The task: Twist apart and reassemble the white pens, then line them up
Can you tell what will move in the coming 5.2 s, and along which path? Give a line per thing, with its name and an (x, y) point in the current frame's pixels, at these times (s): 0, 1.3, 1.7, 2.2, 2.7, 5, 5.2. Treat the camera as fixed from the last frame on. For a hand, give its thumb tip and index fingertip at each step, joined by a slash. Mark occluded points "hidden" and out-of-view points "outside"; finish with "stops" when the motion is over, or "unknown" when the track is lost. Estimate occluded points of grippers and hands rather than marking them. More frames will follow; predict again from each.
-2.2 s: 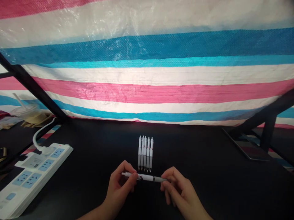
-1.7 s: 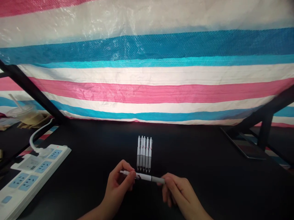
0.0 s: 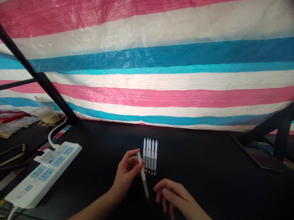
white pen with grey grip: (143, 175) (141, 165) (142, 151) (152, 161) (152, 161) stops
left hand: (142, 163)/(140, 150) (146, 154)/(143, 139) (143, 150)/(142, 141) (149, 167)/(154, 161) (152, 171)/(157, 164) unknown
right hand: (159, 188)/(154, 192) (160, 186)/(155, 191) (164, 176)/(161, 172) (171, 164)/(167, 159) (174, 163)/(168, 159) (177, 143)/(178, 139) (178, 141)/(181, 137)

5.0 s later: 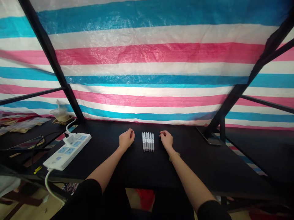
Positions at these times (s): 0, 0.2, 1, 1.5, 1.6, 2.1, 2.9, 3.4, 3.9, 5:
white pen with grey grip: (143, 142) (143, 142) (143, 142) (143, 142) (143, 142) (143, 142) (148, 138) (143, 135) (142, 139) (141, 138)
right hand: (160, 132)/(162, 130) (162, 131)/(163, 129) (160, 132)/(161, 131) (157, 138)/(158, 136) (157, 138)/(158, 136) (158, 141)/(159, 141) (147, 147)/(151, 147) (142, 145)/(147, 147) (142, 146)/(137, 152) (144, 145)/(141, 149)

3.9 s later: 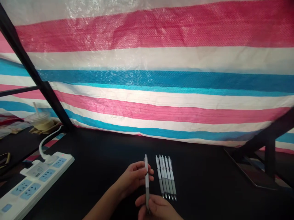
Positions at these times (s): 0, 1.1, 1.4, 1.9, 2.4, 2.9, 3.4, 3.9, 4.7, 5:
white pen with grey grip: (147, 182) (146, 181) (147, 181) (147, 181) (146, 180) (141, 175) (143, 178) (148, 183) stops
left hand: (148, 169)/(150, 168) (147, 166)/(149, 164) (147, 167)/(149, 165) (147, 167)/(149, 165) (145, 165)/(146, 162) (136, 154)/(137, 153) (142, 158)/(142, 158) (149, 169)/(149, 168) (149, 171)/(152, 169) (150, 171)/(151, 169)
right hand: (147, 199)/(136, 205) (149, 196)/(145, 201) (151, 195)/(143, 197) (150, 195)/(141, 197) (147, 211)/(144, 210) (144, 212)/(146, 215) (145, 210)/(147, 213) (148, 200)/(148, 207) (148, 206)/(143, 208) (148, 199)/(143, 205)

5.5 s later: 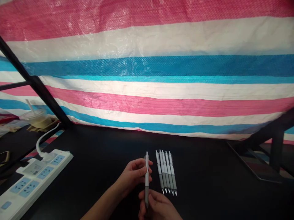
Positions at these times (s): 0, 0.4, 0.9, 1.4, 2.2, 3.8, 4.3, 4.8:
white pen with grey grip: (147, 181) (148, 180) (146, 179) (147, 180) (144, 169) stops
white pen with grey grip: (160, 172) (160, 172) (160, 172) (160, 172) (160, 172) (145, 187) (141, 187) (142, 189)
left hand: (149, 168)/(151, 163) (150, 168)/(149, 152) (147, 164)/(146, 151) (147, 163)/(145, 153) (147, 159)/(143, 145) (144, 162)/(146, 165) (141, 160)/(144, 159) (142, 163)/(143, 164)
right hand: (148, 191)/(140, 197) (148, 193)/(141, 204) (154, 180)/(137, 190) (153, 178)/(138, 191) outside unknown

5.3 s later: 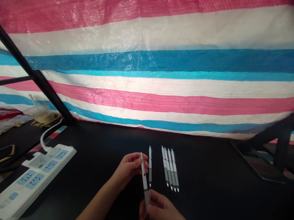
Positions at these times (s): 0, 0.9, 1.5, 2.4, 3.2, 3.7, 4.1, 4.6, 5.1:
white pen with grey grip: (145, 182) (145, 182) (146, 182) (141, 174) (147, 184) (145, 180) (145, 179) stops
left hand: (145, 158)/(147, 158) (145, 156)/(146, 157) (144, 155)/(146, 155) (132, 145)/(134, 143) (147, 162)/(148, 160) (145, 159)/(146, 156) stops
right hand: (148, 200)/(143, 207) (149, 202)/(145, 206) (150, 197)/(147, 206) (148, 210)/(152, 210) (150, 197)/(148, 210) (150, 194)/(142, 204) (150, 196)/(143, 203) (150, 197)/(148, 205) (150, 193)/(144, 204)

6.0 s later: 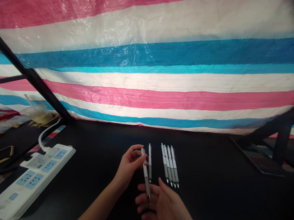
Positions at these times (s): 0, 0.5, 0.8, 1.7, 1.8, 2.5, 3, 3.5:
white pen with grey grip: (146, 174) (146, 174) (145, 173) (145, 166) (146, 165) (148, 164) stops
white pen with grey grip: (164, 163) (164, 163) (164, 163) (164, 163) (164, 163) (164, 163) (165, 164) (166, 178)
left hand: (146, 156)/(144, 147) (146, 155)/(142, 147) (145, 153)/(141, 146) (145, 150)/(141, 142) (147, 149)/(144, 141) (148, 168)/(146, 158) (138, 160)/(137, 157) (137, 162)/(137, 160)
right hand: (158, 175)/(139, 188) (158, 175)/(139, 189) (157, 175)/(139, 191) (152, 217)/(136, 204) outside/(134, 213) (167, 192)/(156, 173) (164, 187)/(156, 178) (171, 199)/(159, 195)

